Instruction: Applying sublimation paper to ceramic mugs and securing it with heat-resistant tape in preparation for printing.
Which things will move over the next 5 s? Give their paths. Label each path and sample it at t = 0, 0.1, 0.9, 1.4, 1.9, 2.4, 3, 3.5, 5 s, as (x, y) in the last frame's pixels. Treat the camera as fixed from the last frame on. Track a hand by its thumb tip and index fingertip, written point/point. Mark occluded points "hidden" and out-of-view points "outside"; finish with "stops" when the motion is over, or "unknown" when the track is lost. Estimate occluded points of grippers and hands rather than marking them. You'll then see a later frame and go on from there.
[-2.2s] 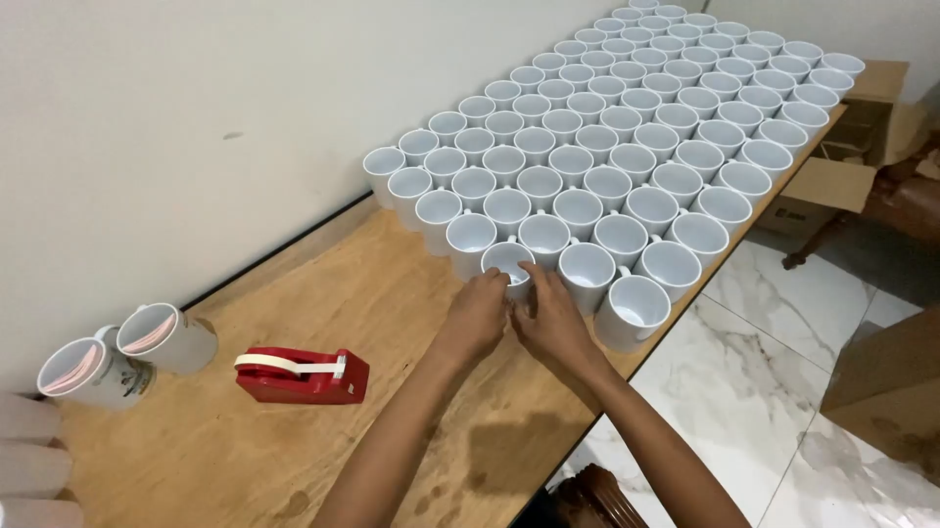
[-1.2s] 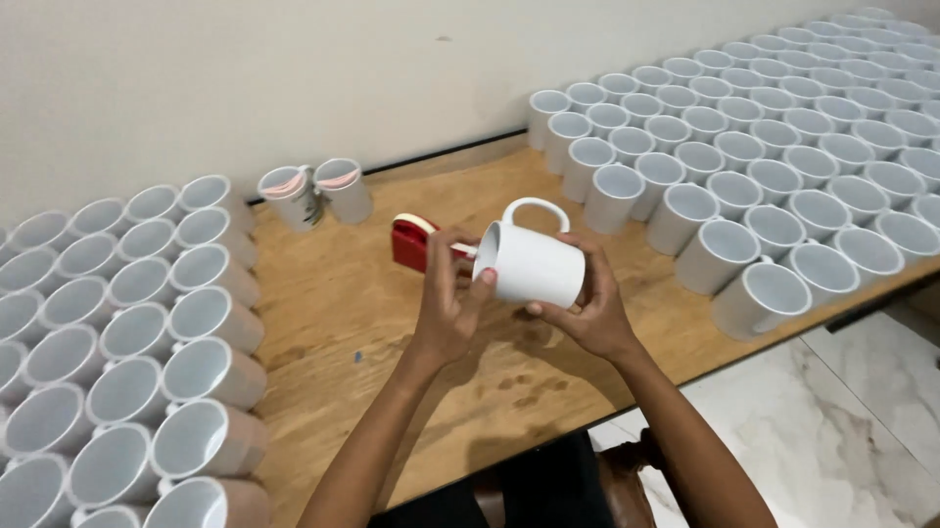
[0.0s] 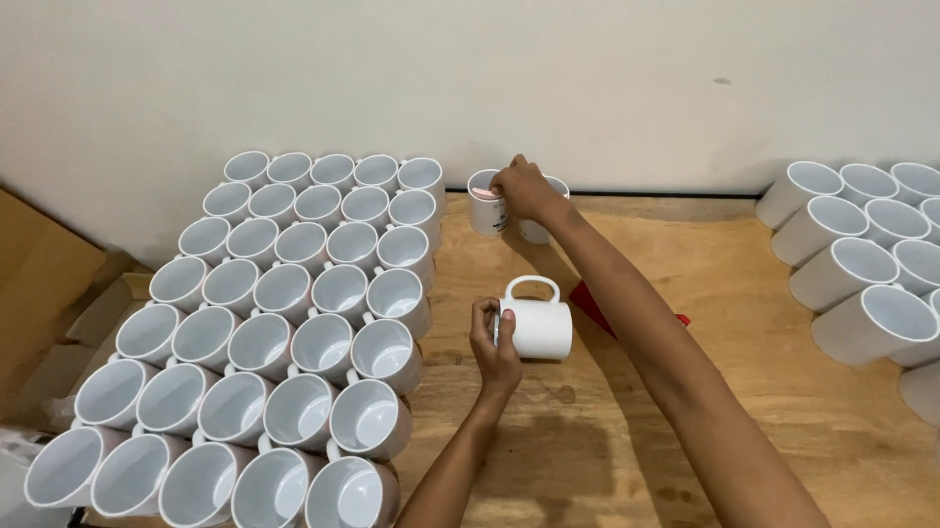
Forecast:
white ceramic mug: (535, 329) (534, 328) (555, 347) (555, 358) (572, 347) (573, 354) (582, 354) (581, 354) (600, 350)
pink sublimation paper: (483, 194) (485, 193) (560, 265) (564, 357) (564, 355) (567, 366) (578, 371) (579, 370) (600, 340)
left hand: (506, 309)/(503, 307) (503, 310)/(502, 307) (530, 316)/(540, 331) (522, 318)/(558, 330) (550, 343)/(564, 327) (552, 344)/(559, 328) (549, 353)/(570, 319) (553, 353)/(568, 324) (578, 356)/(571, 312)
right hand: (494, 193)/(496, 198) (492, 190)/(494, 193) (559, 237)/(544, 238) (564, 348)/(565, 338) (553, 381)/(551, 373) (575, 391)/(574, 372) (594, 400)/(603, 364) (597, 403)/(604, 356) (626, 367)/(624, 314)

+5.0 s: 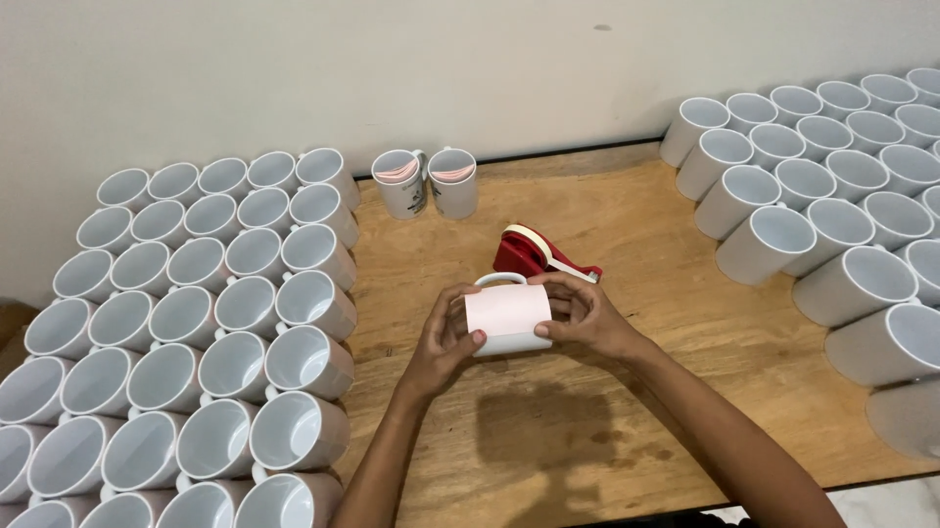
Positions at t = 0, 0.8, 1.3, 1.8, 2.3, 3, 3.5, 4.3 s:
strip of heat-resistant tape: hidden hidden hidden (601, 287) (599, 283) (558, 295) (520, 314) (506, 314)
right hand: (533, 331)/(529, 279) (573, 304)/(555, 266) (582, 279)/(580, 279) (603, 290)/(607, 280) (606, 292)/(611, 272) (566, 294)/(595, 286) (515, 314)/(549, 315) (509, 331)/(538, 295)

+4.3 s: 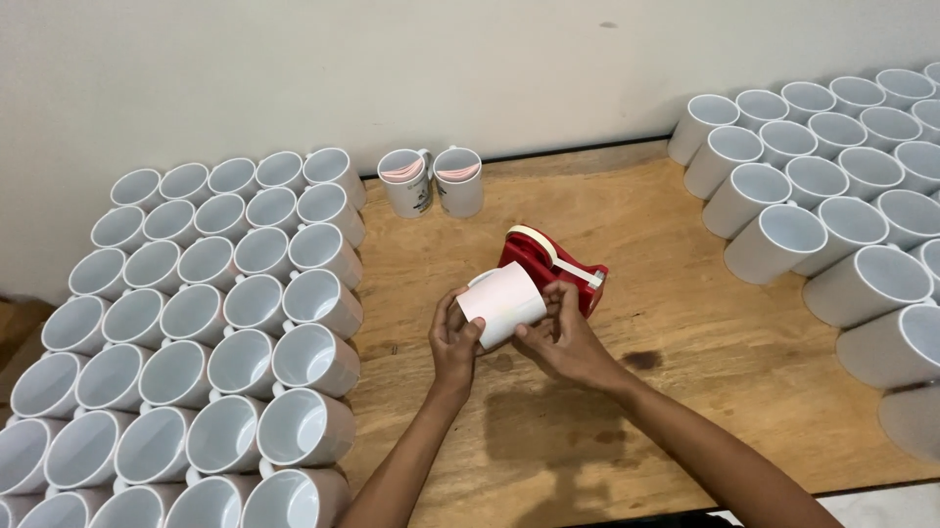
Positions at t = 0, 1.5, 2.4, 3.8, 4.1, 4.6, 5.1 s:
white ceramic mug: (501, 305) (513, 312) (518, 311) (506, 329) (511, 339) (517, 350) (514, 356)
pink sublimation paper: (499, 298) (511, 307) (519, 311) (506, 338) (507, 346) (506, 357) (505, 361)
left hand: (483, 316)/(464, 286) (498, 339)/(467, 304) (511, 345)/(473, 312) (474, 307)/(487, 294) (482, 312)/(497, 297) (505, 316)/(528, 302) (502, 321)/(527, 311)
right hand: (513, 330)/(543, 294) (541, 318)/(560, 283) (525, 344)/(559, 288) (531, 307)/(531, 305) (577, 276)/(581, 272) (596, 270)/(587, 270) (605, 286)/(614, 266)

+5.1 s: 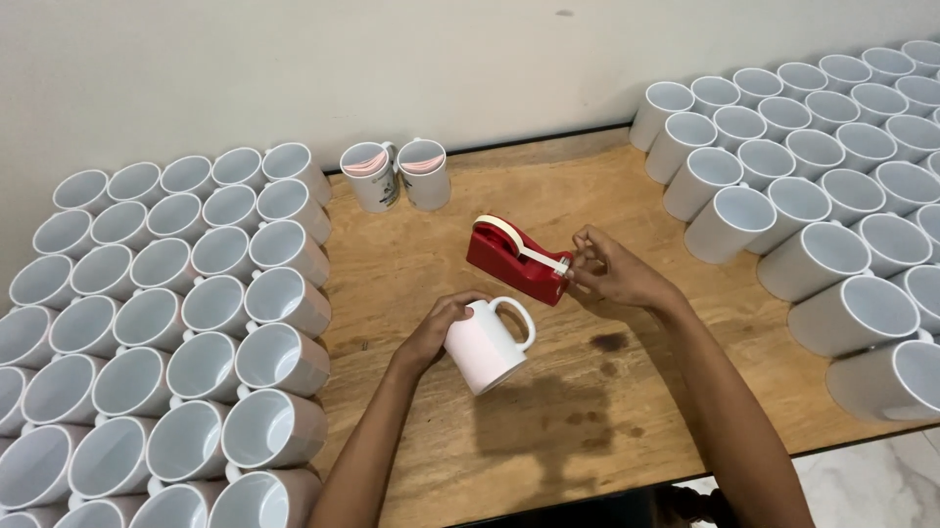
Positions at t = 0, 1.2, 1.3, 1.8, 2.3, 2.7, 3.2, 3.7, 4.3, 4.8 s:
white ceramic mug: (485, 346) (484, 358) (486, 360) (486, 360) (483, 362) (483, 363) (484, 364) (484, 363) (486, 364) (478, 314)
strip of heat-resistant tape: (570, 267) (493, 330) (495, 330) (499, 338) (495, 352) hidden hidden hidden hidden (477, 324)
left hand: (471, 313)/(497, 302) (488, 320)/(511, 317) (489, 320)/(510, 316) (487, 320)/(505, 319) (482, 325)/(503, 321) (482, 323)/(501, 320) (483, 327)/(503, 323) (482, 326)/(505, 319) (484, 324)/(505, 319) (442, 314)/(458, 270)
right hand: (571, 273)/(578, 253) (492, 344)/(520, 326) (497, 348)/(523, 328) (500, 347)/(531, 326) (497, 349)/(499, 323) (493, 344)/(493, 320) (493, 341)/(491, 319) (492, 339)/(495, 321) (472, 361)/(492, 321) (495, 315)/(483, 287)

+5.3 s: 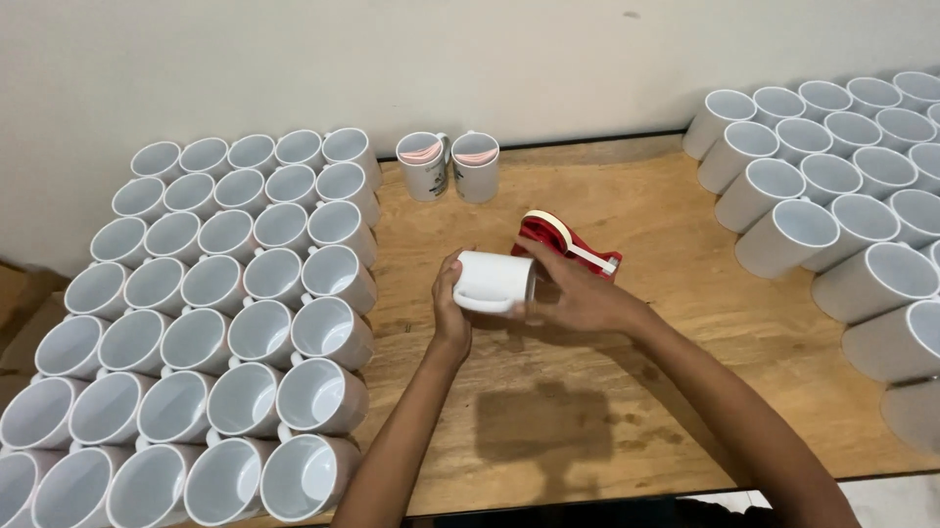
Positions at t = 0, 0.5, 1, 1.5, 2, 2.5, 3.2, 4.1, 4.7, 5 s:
white ceramic mug: (493, 283) (482, 282) (493, 292) (522, 338) (527, 331) (529, 331) (535, 314) (547, 311) stops
pink sublimation paper: hidden (468, 159) (473, 153) (552, 311) (544, 315) (545, 313) (537, 289) (548, 289) stops
left hand: (458, 262)/(473, 244) (448, 273)/(448, 248) (460, 277)/(464, 249) (502, 299)/(525, 274) (513, 295)/(529, 273) (522, 295)/(534, 280) (512, 283)/(515, 281) (525, 292)/(519, 278) (526, 296)/(522, 267) (525, 302)/(518, 272)
right hand: (516, 319)/(515, 242) (479, 159)/(476, 160) (484, 147)/(488, 139) (531, 307)/(519, 292) (530, 318)/(525, 299) (528, 313)/(526, 295) (554, 286)/(547, 292) (570, 285)/(565, 278) (573, 300)/(570, 271) (576, 300)/(569, 270)

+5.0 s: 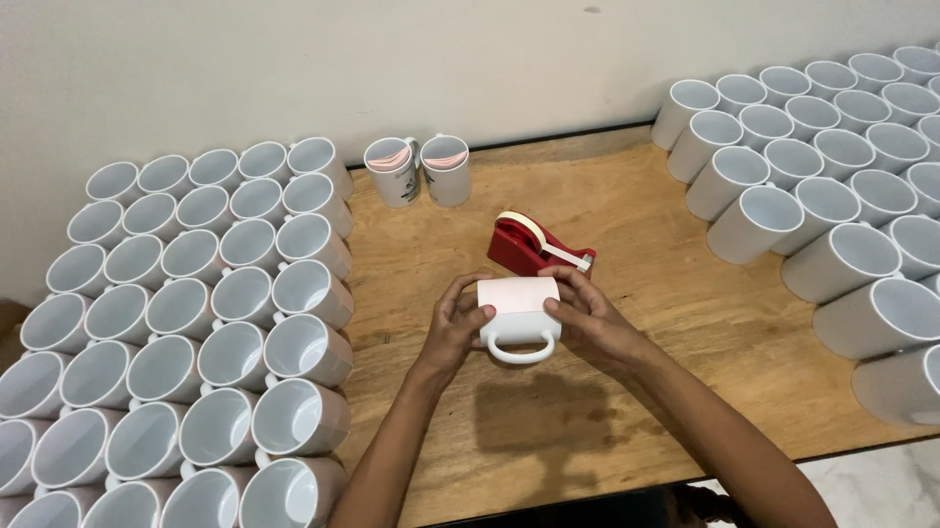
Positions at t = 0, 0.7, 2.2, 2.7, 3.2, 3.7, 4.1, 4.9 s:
strip of heat-resistant tape: hidden hidden (593, 263) (600, 264) (533, 312) (529, 311) (528, 313) hidden
left hand: (496, 307)/(489, 276) (496, 308)/(487, 279) (497, 316)/(488, 281) (496, 303)/(477, 276) (509, 314)/(486, 283) (513, 316)/(486, 283) (509, 315)/(485, 285) (510, 325)/(485, 292)
right hand: (546, 302)/(539, 272) (568, 259)/(567, 259) (596, 264)/(594, 261) (604, 277)/(610, 252) (529, 312)/(558, 319) (524, 309)/(565, 322) (534, 319)/(580, 319) (531, 326)/(564, 261)

